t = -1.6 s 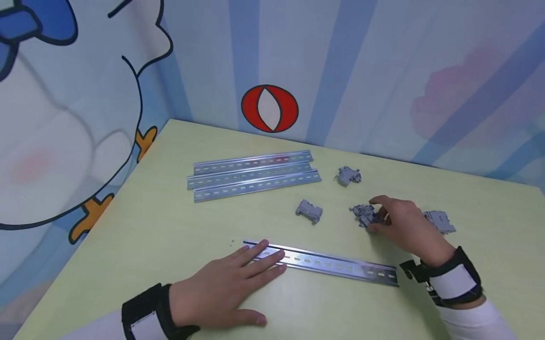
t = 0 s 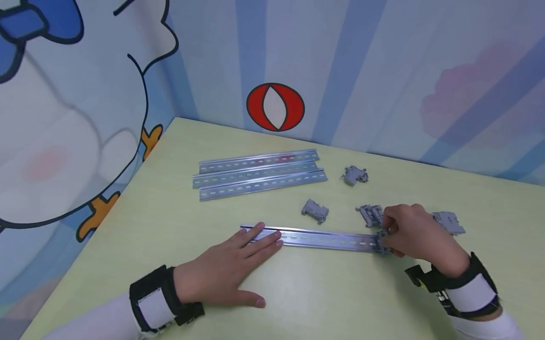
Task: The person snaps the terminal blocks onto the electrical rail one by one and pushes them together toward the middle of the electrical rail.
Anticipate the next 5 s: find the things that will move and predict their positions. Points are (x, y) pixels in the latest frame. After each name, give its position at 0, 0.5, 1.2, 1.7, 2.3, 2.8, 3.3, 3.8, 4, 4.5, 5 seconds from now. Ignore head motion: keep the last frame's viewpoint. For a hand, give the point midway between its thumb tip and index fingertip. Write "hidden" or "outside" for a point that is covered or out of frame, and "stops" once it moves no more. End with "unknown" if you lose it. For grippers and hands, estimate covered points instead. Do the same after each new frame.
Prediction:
gray terminal block: (382, 243) (382, 242) (376, 241) (357, 239) (329, 237) (316, 237) (311, 236) stops
right hand: (374, 233) (371, 232) (366, 230) (350, 228) (324, 227) (312, 225) (307, 225) (348, 204) (374, 202) (368, 207) (374, 209)

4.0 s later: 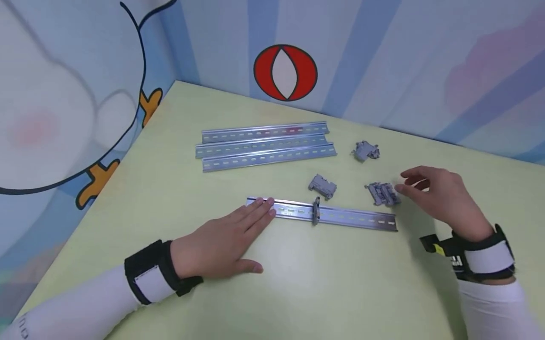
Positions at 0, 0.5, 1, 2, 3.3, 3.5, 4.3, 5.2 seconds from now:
gray terminal block: (388, 194) (387, 192) (393, 192) (398, 222) (396, 222) (395, 220) (379, 219) (347, 216)
right hand: (384, 182) (377, 187) (384, 190) (390, 221) (386, 215) (391, 212) (376, 218) (347, 214)

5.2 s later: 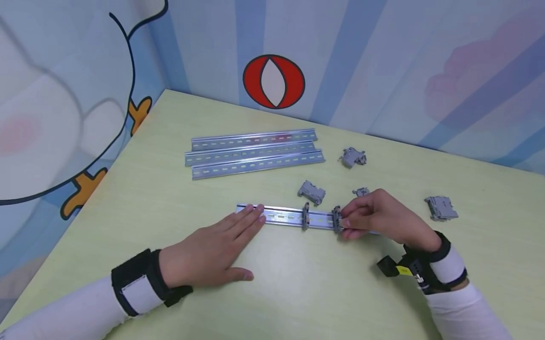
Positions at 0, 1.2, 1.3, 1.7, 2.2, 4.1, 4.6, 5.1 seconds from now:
gray terminal block: (336, 220) (309, 216) stops
gray terminal block: (362, 194) (362, 194) (362, 194) (362, 194) (362, 194) (386, 216) (385, 225) (383, 224)
right hand: (335, 218) (308, 218) (307, 219) (310, 216) (362, 184) (377, 211) (377, 221) (374, 219)

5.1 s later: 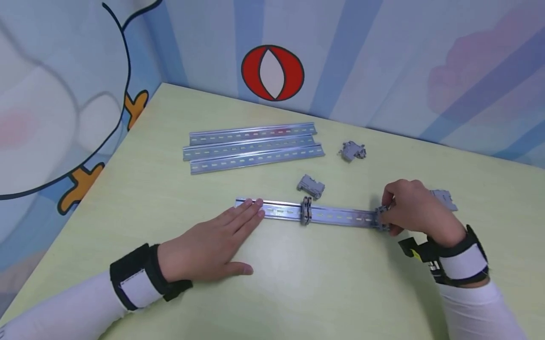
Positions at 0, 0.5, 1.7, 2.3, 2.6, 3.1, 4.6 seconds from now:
gray terminal block: (382, 218) (381, 219) (381, 219) (381, 219) (379, 220) (373, 219) (311, 214)
right hand: (374, 213) (372, 212) (376, 212) (373, 212) (372, 212) (366, 212) (308, 206)

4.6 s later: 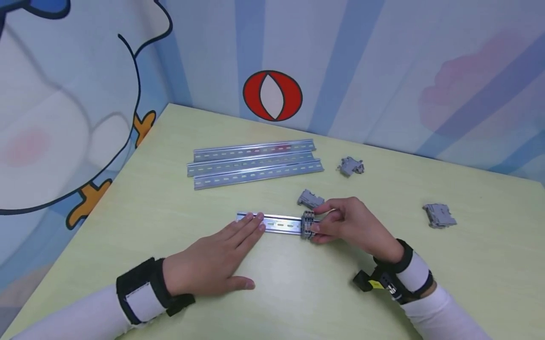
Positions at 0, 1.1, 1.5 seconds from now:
slotted metal rail: (309, 227) (277, 225) (243, 224)
gray terminal block: (304, 225) (268, 222) (233, 220)
gray terminal block: (307, 225) (272, 222) (236, 219)
gray terminal block: (312, 226) (275, 223) (239, 220)
left hand: (261, 249) (231, 236) (205, 226)
right hand: (308, 218) (328, 228) (298, 226)

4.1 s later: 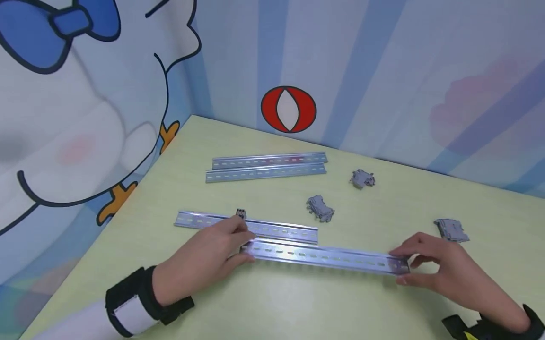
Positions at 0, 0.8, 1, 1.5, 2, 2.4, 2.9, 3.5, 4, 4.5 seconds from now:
gray terminal block: (320, 208) (320, 208) (320, 208) (320, 206) (320, 204) (322, 205) (368, 229) (399, 262) (397, 257) (393, 257)

